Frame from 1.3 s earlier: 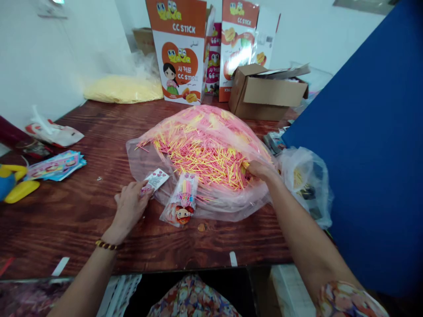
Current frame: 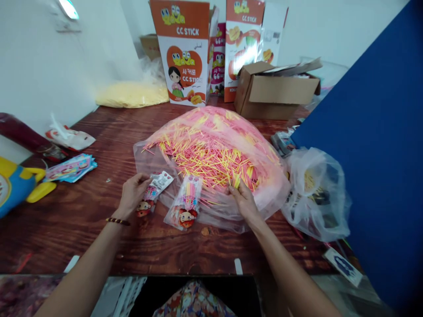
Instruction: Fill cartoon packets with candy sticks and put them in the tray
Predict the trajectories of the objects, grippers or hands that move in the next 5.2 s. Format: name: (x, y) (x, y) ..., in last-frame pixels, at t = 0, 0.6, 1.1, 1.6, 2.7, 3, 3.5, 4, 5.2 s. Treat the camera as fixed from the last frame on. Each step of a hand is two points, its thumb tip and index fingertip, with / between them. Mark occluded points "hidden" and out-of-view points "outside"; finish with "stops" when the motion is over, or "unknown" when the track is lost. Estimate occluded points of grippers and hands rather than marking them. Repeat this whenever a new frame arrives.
clear cartoon candy packet: (148, 197) (173, 223) (171, 226) (174, 225) (182, 205) (182, 203) (185, 199) (187, 203) (187, 203)
bunch of yellow candy sticks: (236, 181) (189, 185) (200, 179) (201, 179) (182, 192) (185, 189) (183, 189) (184, 203) (191, 190)
left hand: (153, 180)/(151, 182) (185, 199)/(183, 203) (185, 204)/(184, 211) (186, 202)/(187, 208) (182, 186)/(184, 187) (177, 186)/(181, 184) (186, 196)/(186, 193) (183, 209)/(185, 203) (156, 187)/(151, 181)
right hand: (229, 186)/(230, 189) (196, 193)/(192, 195) (196, 186)/(196, 187) (198, 175)/(194, 176) (191, 187)/(183, 175) (194, 185)/(195, 186) (190, 183)/(194, 184) (192, 196)/(195, 201) (248, 183)/(249, 183)

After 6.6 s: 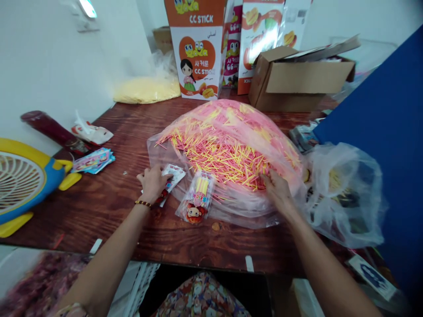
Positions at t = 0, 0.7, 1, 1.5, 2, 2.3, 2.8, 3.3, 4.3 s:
clear cartoon candy packet: (165, 185) (166, 192) (197, 218) (201, 227) (207, 223) (207, 220) (212, 202) (204, 194) (198, 197)
bunch of pink and yellow candy sticks: (264, 172) (267, 173) (262, 174) (227, 185) (248, 175) (233, 182) (217, 192) (207, 182) (200, 187)
left hand: (171, 173)/(163, 172) (170, 170)/(164, 170) (210, 191)/(204, 191) (219, 202)/(214, 210) (220, 200)/(220, 209) (218, 197)/(218, 202) (218, 190)/(218, 191) (208, 181)/(207, 180) (195, 182)/(198, 183)
right hand: (261, 175)/(265, 180) (261, 178)/(261, 178) (255, 179)/(255, 181) (225, 193)/(226, 194) (248, 165)/(240, 166) (227, 179)/(220, 180) (220, 174)/(210, 173) (219, 168)/(209, 165) (211, 177)/(213, 180)

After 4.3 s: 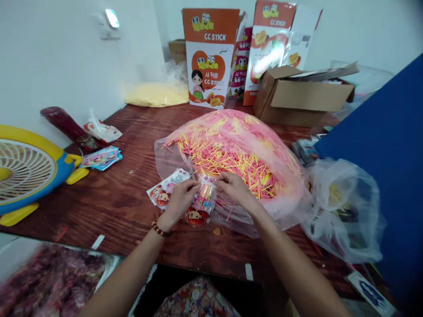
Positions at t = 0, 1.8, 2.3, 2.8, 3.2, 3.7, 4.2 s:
clear cartoon candy packet: (202, 201) (219, 204) stops
clear cartoon candy packet: (169, 188) (169, 188) (177, 186) (174, 187) (220, 210) (227, 219) (242, 211)
bunch of yellow candy sticks: hidden (269, 183) (270, 178) (259, 179) (253, 175) (242, 181) (285, 170)
left hand: (201, 186)/(203, 187) (176, 180)/(171, 175) (172, 176)/(170, 172) (169, 171)/(167, 170) (222, 193)/(217, 194) (231, 200)/(226, 206) (239, 197)/(238, 204)
right hand: (217, 183)/(218, 186) (270, 189)/(265, 188) (274, 187)/(275, 191) (252, 185)/(253, 186) (247, 185)/(247, 187) (239, 190)/(241, 192) (274, 172)/(269, 170)

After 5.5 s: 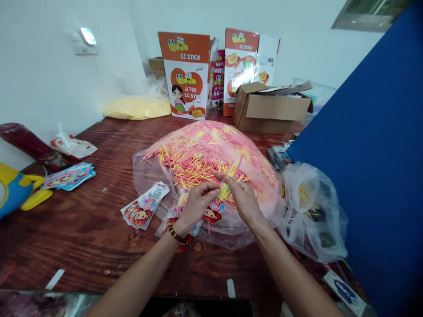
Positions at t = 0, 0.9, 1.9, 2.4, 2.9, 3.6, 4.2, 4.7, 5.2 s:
clear cartoon candy packet: (216, 205) (217, 192) (215, 192) (212, 198) (207, 199) (194, 210) (191, 214) (183, 214) (183, 216)
bunch of yellow candy sticks: (227, 184) (222, 186) (218, 182) (216, 187) (210, 189) (197, 199) (197, 203) (189, 203) (189, 204)
left hand: (221, 191)/(222, 190) (214, 184)/(215, 185) (211, 187)/(214, 181) unknown
right hand: (227, 176)/(217, 177) (249, 152)/(237, 153) (224, 180)/(230, 190) (216, 190)/(224, 195) (211, 193)/(219, 198) (207, 186)/(209, 188) (199, 192)/(214, 196) (194, 190)/(201, 196) (191, 190)/(212, 195)

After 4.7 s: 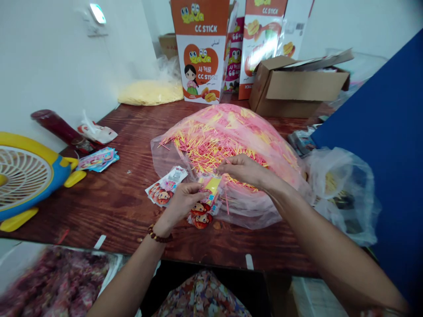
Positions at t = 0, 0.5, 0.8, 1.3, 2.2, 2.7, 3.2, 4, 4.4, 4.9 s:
clear cartoon candy packet: (207, 195) (207, 196) (206, 196) (205, 197) (188, 197) (200, 197) (201, 196) (188, 208) (173, 219) (172, 222)
bunch of yellow candy sticks: (212, 185) (213, 186) (212, 186) (212, 189) (190, 186) (202, 185) (204, 187) (188, 208) (173, 221) (173, 225)
left hand: (212, 195)/(212, 195) (210, 194)/(210, 196) (210, 194)/(210, 197) (209, 197)/(208, 202) (190, 194)/(189, 195) (200, 193)/(198, 192) (205, 194)/(200, 187) (189, 213)/(186, 193) (155, 217)/(154, 199) (143, 222)/(153, 203)
right hand: (218, 172)/(225, 178) (216, 172)/(237, 177) (215, 175)/(223, 180) (217, 176)/(219, 179) (237, 164)/(237, 166) (217, 197)/(219, 201) (213, 197)/(211, 199) (187, 220)/(186, 202) (189, 228)/(182, 212) (186, 221)/(182, 210)

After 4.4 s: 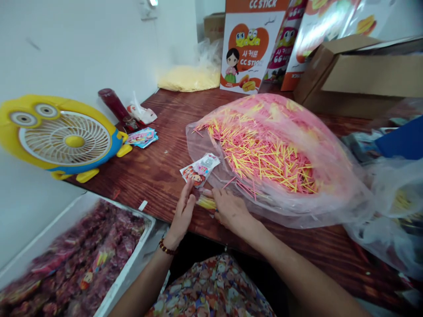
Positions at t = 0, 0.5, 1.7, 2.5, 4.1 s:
clear cartoon candy packet: (207, 201) (206, 202) (204, 206) (164, 263) hidden
bunch of yellow candy sticks: (207, 203) (207, 206) (207, 207) (166, 265) hidden
left hand: (193, 195)/(191, 179) (184, 196)/(189, 182) (185, 208)/(194, 211) (158, 255)/(172, 245) outside
right hand: (220, 212)/(214, 196) (219, 205)/(214, 194) (209, 215)/(209, 196) (187, 244)/(163, 246) (165, 237)/(160, 238)

